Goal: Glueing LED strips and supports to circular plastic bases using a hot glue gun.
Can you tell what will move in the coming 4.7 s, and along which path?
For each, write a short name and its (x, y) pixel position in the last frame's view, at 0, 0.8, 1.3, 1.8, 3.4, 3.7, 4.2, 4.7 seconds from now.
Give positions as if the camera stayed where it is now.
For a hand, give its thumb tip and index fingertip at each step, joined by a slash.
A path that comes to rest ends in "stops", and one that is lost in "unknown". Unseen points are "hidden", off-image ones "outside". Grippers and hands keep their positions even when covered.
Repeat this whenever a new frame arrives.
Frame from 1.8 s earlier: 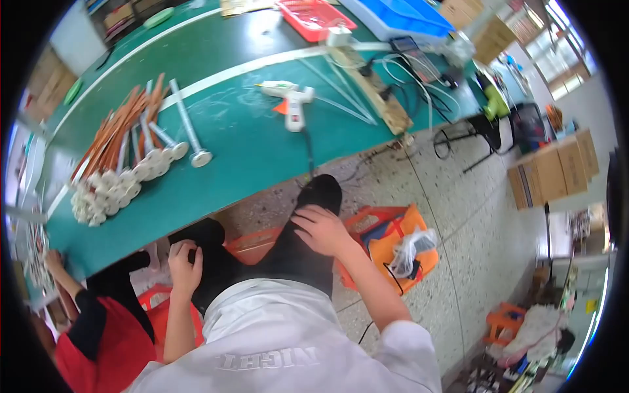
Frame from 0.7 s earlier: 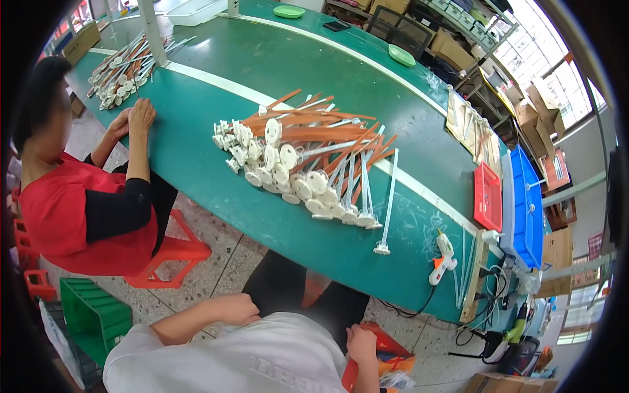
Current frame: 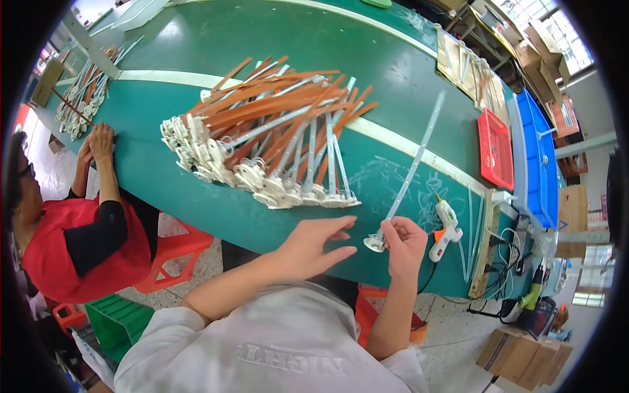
LED strip with round white base: (408, 180) (436, 217) (418, 247) (421, 235) (440, 224) (420, 216) stops
white hot glue gun: (447, 226) (447, 226) (447, 226) (447, 228) (380, 282) (376, 278) (372, 281) (369, 281)
left hand: (349, 249)/(355, 226) (375, 246)/(379, 242) (361, 251)/(376, 233) (358, 250)/(368, 234) stops
right hand: (382, 222)/(384, 222) (364, 244)/(374, 237) (363, 244)/(375, 237) (438, 242)/(452, 253) (361, 286)/(362, 286) stops

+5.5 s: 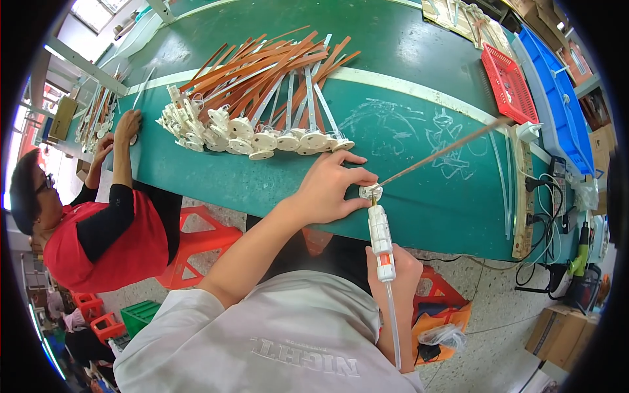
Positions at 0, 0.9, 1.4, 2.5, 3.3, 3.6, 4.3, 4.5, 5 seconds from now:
LED strip with round white base: (437, 155) (429, 147) (426, 146) (427, 147) (427, 146) (428, 146) (431, 153) (437, 153) (356, 164)
white hot glue gun: (381, 242) (383, 241) (385, 242) (387, 240) (385, 243) (391, 244) (439, 167) (437, 156) (446, 160)
left hand: (366, 203)/(373, 182) (367, 203)/(372, 182) (366, 204)/(372, 182) (367, 205)/(371, 183) (366, 205)/(372, 181) (365, 205)/(374, 183) (361, 204)/(384, 161) (362, 201)/(381, 161) (338, 209)/(349, 183)
right hand: (374, 248)/(382, 257) (373, 247)/(384, 258) (375, 247)/(385, 256) (380, 244)/(387, 254) (376, 249)/(387, 260) (383, 248)/(392, 259) (411, 183)/(422, 178) (431, 175)/(443, 164) (448, 176)/(460, 163)

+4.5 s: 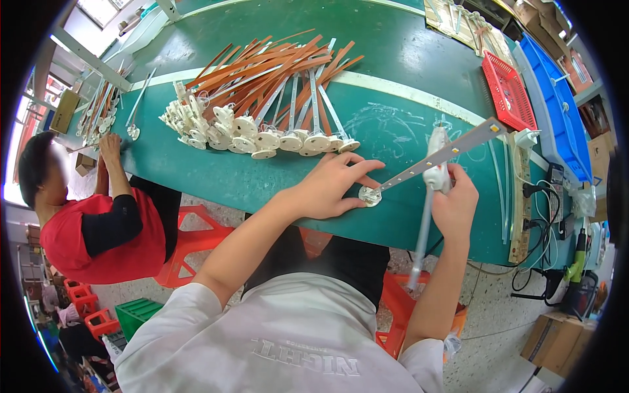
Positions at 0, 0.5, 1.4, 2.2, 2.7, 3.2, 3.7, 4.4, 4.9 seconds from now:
LED strip with round white base: (436, 158) (357, 166) (429, 149) (453, 150) (464, 183) (455, 197) (451, 199) (426, 184) (275, 215)
left hand: (361, 203)/(382, 164) (337, 210)/(350, 185) (349, 203)/(364, 159) (227, 223)/(218, 207) (350, 207)/(353, 165) (368, 203)/(369, 141) (368, 200)/(359, 136) (362, 200)/(355, 134) (358, 201)/(352, 135)
right hand: (431, 179)/(442, 169) (447, 181)/(459, 169) (371, 205)/(373, 176) (382, 176)/(384, 175) (384, 189)/(386, 183) (399, 178)/(399, 173) (376, 184)/(381, 179) (466, 237)/(468, 240) (470, 217)/(483, 200)

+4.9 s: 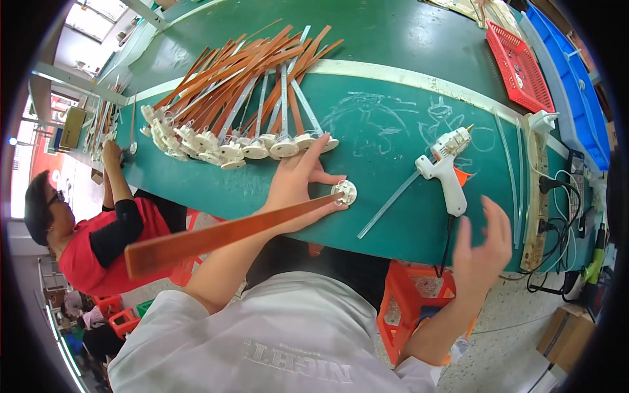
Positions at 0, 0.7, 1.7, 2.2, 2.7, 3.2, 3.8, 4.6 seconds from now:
LED strip with round white base: (251, 225) (251, 259) (246, 284) (249, 279) (245, 274) (243, 269) (247, 269) (248, 261)
white hot glue gun: (445, 165) (440, 220) (372, 244) (359, 247) (359, 247) (361, 250) (361, 249) (371, 242)
right hand: (472, 218)/(488, 199) (427, 266)/(420, 227) (362, 268)/(360, 257) (349, 270)/(366, 274) (348, 270)/(368, 275) (354, 265)/(365, 267) (354, 266)/(366, 270) (360, 258)/(369, 261)

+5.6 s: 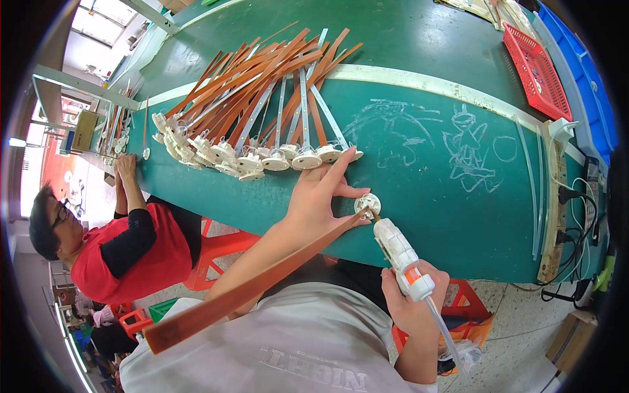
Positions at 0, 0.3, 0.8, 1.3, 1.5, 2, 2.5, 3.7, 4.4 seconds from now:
LED strip with round white base: (267, 276) (270, 275) (277, 270) (366, 186) (394, 184) (431, 214) (414, 221) (328, 244) (314, 254)
white hot glue gun: (401, 257) (402, 258) (403, 257) (418, 236) (453, 195) (468, 152) (458, 161) stops
left hand: (366, 219)/(356, 145) (366, 218)/(355, 145) (367, 218)/(355, 145) (369, 214)/(358, 143) (373, 213)/(360, 142) (383, 213)/(363, 147) (382, 217)/(365, 150) (339, 235)/(330, 225) (342, 230)/(336, 220)
right hand: (385, 274)/(396, 272) (383, 277)/(398, 270) (385, 272)/(398, 272) (396, 260)/(409, 258) (437, 219)/(446, 216) (472, 188)/(479, 162) (393, 208)/(402, 194) (390, 237)/(392, 233) (377, 237)/(381, 230)

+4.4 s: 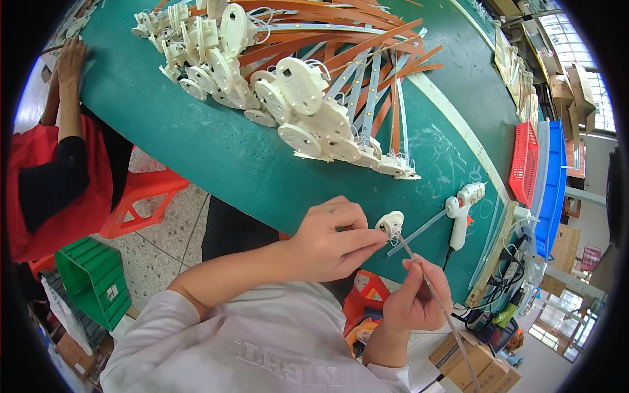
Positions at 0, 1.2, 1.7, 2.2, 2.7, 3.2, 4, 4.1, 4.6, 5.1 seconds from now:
LED strip with round white base: (435, 297) (513, 60) stops
LED strip with round white base: hidden hidden hidden hidden (362, 80) (345, 75) (512, 105) (529, 153) (448, 118) (431, 134)
left hand: (376, 243)/(383, 236) (285, 199)/(284, 183) (290, 194)/(275, 193) (293, 190)/(280, 187) (301, 176)/(285, 180) (281, 135)/(290, 108) (290, 136)/(283, 73) (304, 182)/(304, 125) (329, 229)/(346, 208) (333, 232)/(347, 207)
right hand: (416, 262)/(425, 259) (480, 67)/(481, 69) (478, 67)/(480, 70) (483, 84)/(486, 91) (365, 47)/(367, 71) (358, 39)/(365, 60) (381, 111)/(375, 75) (403, 165)/(406, 140) (448, 227)/(469, 206) (453, 228)/(470, 212)

